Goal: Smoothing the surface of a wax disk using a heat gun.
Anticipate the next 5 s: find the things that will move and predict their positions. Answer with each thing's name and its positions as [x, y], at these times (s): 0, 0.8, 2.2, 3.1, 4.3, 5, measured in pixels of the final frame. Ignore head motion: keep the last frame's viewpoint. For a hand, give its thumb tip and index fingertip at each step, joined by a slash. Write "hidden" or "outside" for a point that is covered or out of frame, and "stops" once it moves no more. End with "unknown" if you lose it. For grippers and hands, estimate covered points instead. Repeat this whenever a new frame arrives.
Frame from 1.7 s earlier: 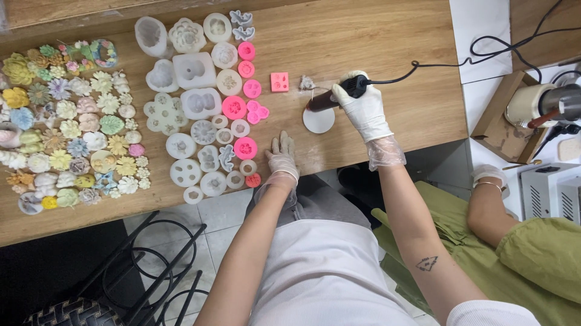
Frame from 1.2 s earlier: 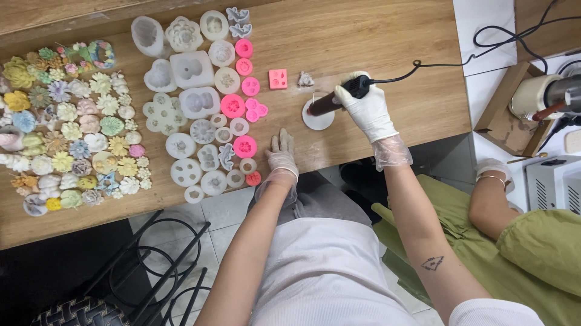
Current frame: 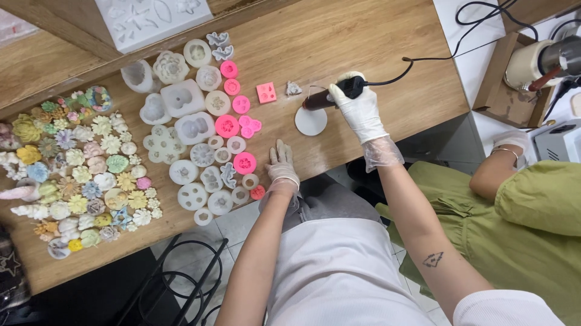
black heat gun with red nozzle: [332, 95] [339, 97] [338, 116] [351, 112] [356, 130] [345, 133]
right hand: [330, 89]/[337, 85] [334, 90]/[342, 88] [338, 107]/[344, 101] [350, 106]/[357, 101] [360, 121]/[366, 118] [353, 121]/[359, 117]

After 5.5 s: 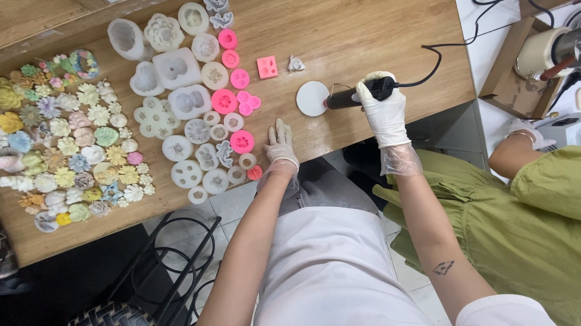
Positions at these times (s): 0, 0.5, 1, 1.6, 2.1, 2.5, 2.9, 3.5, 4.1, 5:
black heat gun with red nozzle: [358, 95] [358, 85] [354, 78] [357, 74] [349, 92] [352, 87] [355, 91] [356, 89] [343, 102] [332, 95]
right hand: [359, 83]/[369, 77] [357, 76]/[366, 70] [351, 72]/[362, 65] [352, 67]/[362, 61] [348, 79]/[356, 74] [349, 81]/[358, 74] [351, 83]/[360, 76] [351, 84]/[362, 75] [343, 91]/[353, 82] [333, 87]/[342, 76]

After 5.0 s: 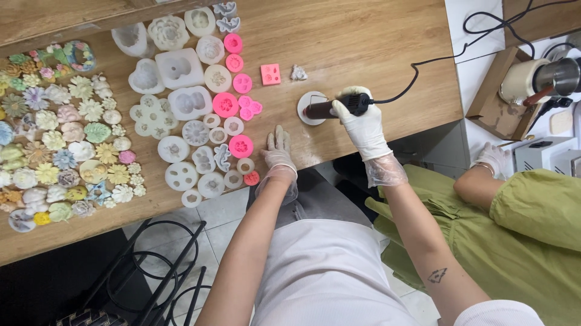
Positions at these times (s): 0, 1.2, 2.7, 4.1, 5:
black heat gun with red nozzle: [336, 108] [354, 85] [389, 72] [382, 76] [382, 76]
small crumpled white tissue: [299, 73] [299, 73] [299, 73] [316, 92] [328, 113]
left hand: [286, 157]/[286, 132] [289, 157]/[289, 132] [287, 155]/[285, 131] [326, 135]/[289, 111] [324, 130]/[296, 103]
right hand: [338, 100]/[347, 90] [351, 81]/[360, 74] [429, 87]/[407, 86] [320, 94]/[318, 88] [330, 118]/[328, 110]

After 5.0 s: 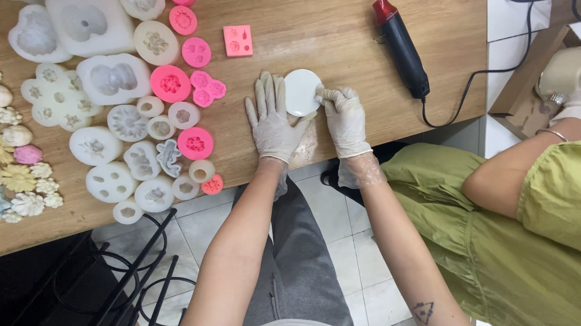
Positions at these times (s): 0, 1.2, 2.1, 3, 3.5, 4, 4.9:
small crumpled white tissue: [320, 95] [312, 78] [342, 101] [310, 70] hidden hidden hidden
right hand: [322, 102]/[320, 91] [314, 80]/[314, 76] [339, 107]/[337, 102] [306, 72]/[309, 66] [305, 75]/[304, 66] [296, 74]/[294, 68] [293, 75]/[295, 69]

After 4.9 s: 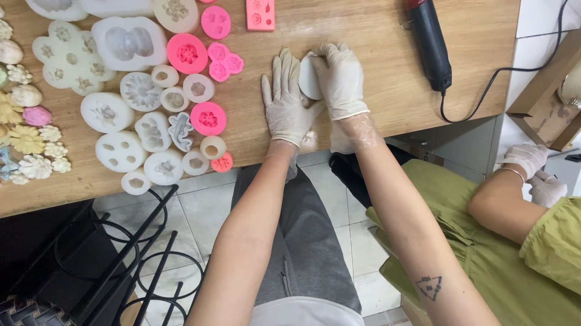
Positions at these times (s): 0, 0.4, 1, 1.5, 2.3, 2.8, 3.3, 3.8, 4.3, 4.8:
white round wax disk: [311, 77] [311, 77] [311, 77] [311, 77] [311, 77] [311, 77] [322, 84] [419, 176] hidden hidden
small crumpled white tissue: hidden hidden hidden hidden hidden hidden [397, 136] [436, 108] [475, 152] outside
left hand: [324, 103]/[294, 59] [323, 102]/[294, 58] [320, 103]/[295, 59] [328, 102]/[293, 58] [335, 99]/[296, 56] [331, 101]/[297, 52] [324, 103]/[294, 48] [385, 172]/[339, 82] [207, 120]/[373, 31] unknown
right hand: [314, 59]/[316, 53] [308, 64]/[310, 60] [302, 89]/[301, 84] [328, 95]/[324, 89] [329, 86]/[326, 79] [337, 107]/[336, 101] [402, 145]/[392, 119] [446, 115]/[452, 88] [493, 157]/[517, 114] outside

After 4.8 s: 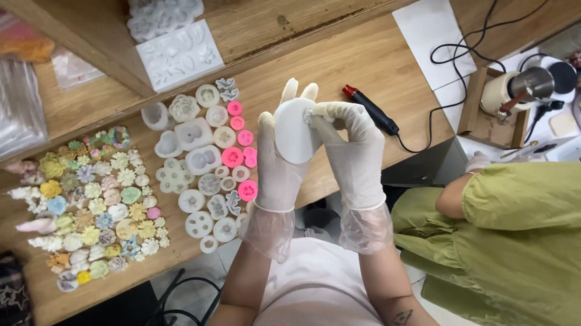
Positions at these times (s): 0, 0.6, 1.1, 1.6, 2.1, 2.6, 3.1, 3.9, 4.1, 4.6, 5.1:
white round wax disk: [296, 130] [294, 120] [301, 128] [314, 134] [318, 139] [305, 147] [310, 136] [299, 147] [293, 150] [305, 140] [301, 146]
small crumpled white tissue: [310, 115] [306, 146] [302, 173] [355, 136] [328, 107] hidden hidden [325, 125] [335, 134] [358, 156] [380, 177]
left hand: [259, 114]/[293, 82] [264, 109]/[290, 78] [265, 106]/[299, 81] [276, 107]/[314, 85] [297, 112]/[320, 84] [290, 114]/[310, 86] [290, 118]/[304, 90] [267, 114]/[310, 97] [279, 118]/[301, 107] [285, 120]/[309, 100] [266, 112]/[315, 96]
right hand: [316, 118]/[321, 109] [287, 150]/[288, 137] [311, 177]/[311, 172] [359, 135]/[358, 128] [331, 114]/[335, 103] [308, 135]/[312, 123] [301, 175]/[298, 163] [325, 125]/[326, 116] [300, 133]/[300, 124] [289, 177]/[284, 167] [382, 179]/[382, 176]

